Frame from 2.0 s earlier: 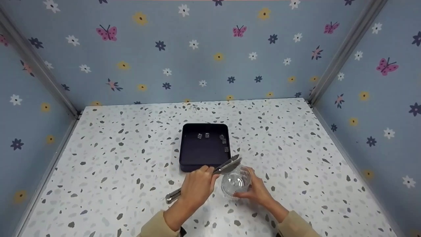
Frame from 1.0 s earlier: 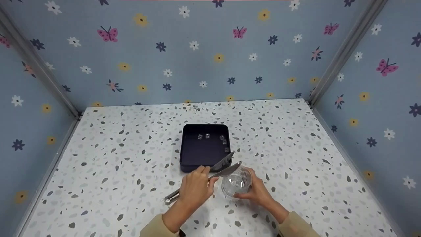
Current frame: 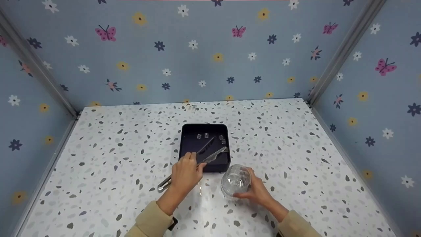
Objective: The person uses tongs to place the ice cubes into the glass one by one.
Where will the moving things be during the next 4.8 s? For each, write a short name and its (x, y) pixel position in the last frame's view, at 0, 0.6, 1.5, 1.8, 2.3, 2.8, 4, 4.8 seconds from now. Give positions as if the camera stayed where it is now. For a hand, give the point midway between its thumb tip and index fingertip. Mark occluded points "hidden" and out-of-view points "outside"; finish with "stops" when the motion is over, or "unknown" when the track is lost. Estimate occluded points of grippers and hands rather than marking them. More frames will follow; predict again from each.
metal tongs: (198, 160) (192, 154) (189, 147) stops
left hand: (196, 155) (190, 151) (186, 144) (186, 143) stops

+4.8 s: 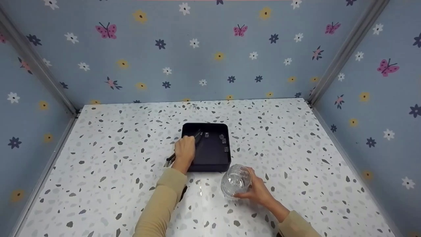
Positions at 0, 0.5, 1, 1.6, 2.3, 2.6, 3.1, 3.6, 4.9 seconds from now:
metal tongs: (188, 144) (188, 143) (188, 143) (194, 149) (200, 158) (204, 162) (210, 170) (214, 174) (202, 162)
left hand: (186, 139) (185, 139) (186, 139) (191, 146) (200, 155) (203, 160) (209, 168) (213, 173) (201, 157)

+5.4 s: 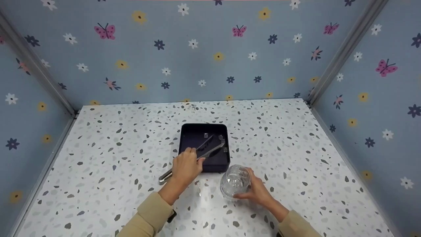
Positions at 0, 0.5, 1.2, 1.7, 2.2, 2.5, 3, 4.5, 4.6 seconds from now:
metal tongs: (197, 156) (195, 151) (194, 145) stops
left hand: (195, 152) (193, 149) (193, 143) stops

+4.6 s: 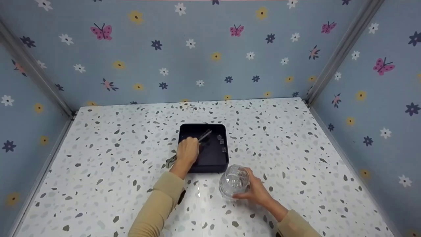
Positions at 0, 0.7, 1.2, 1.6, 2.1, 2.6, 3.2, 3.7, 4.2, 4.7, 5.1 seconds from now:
metal tongs: (194, 144) (197, 148) (201, 153) (202, 160) (208, 170) (210, 171) (202, 165) (198, 160) (200, 158) (203, 156) (206, 157)
left hand: (193, 140) (196, 145) (200, 151) (202, 158) (208, 170) (209, 170) (202, 160) (196, 155) (197, 154) (201, 152) (204, 152)

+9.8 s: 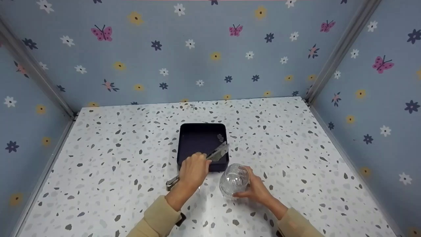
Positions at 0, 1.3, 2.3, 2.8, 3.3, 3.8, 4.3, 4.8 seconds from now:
metal tongs: (205, 161) (211, 175) (199, 166) (199, 160) (201, 155) (204, 153) (206, 150) (207, 149)
left hand: (203, 158) (208, 175) (198, 162) (197, 156) (198, 153) (201, 149) (204, 148) (205, 145)

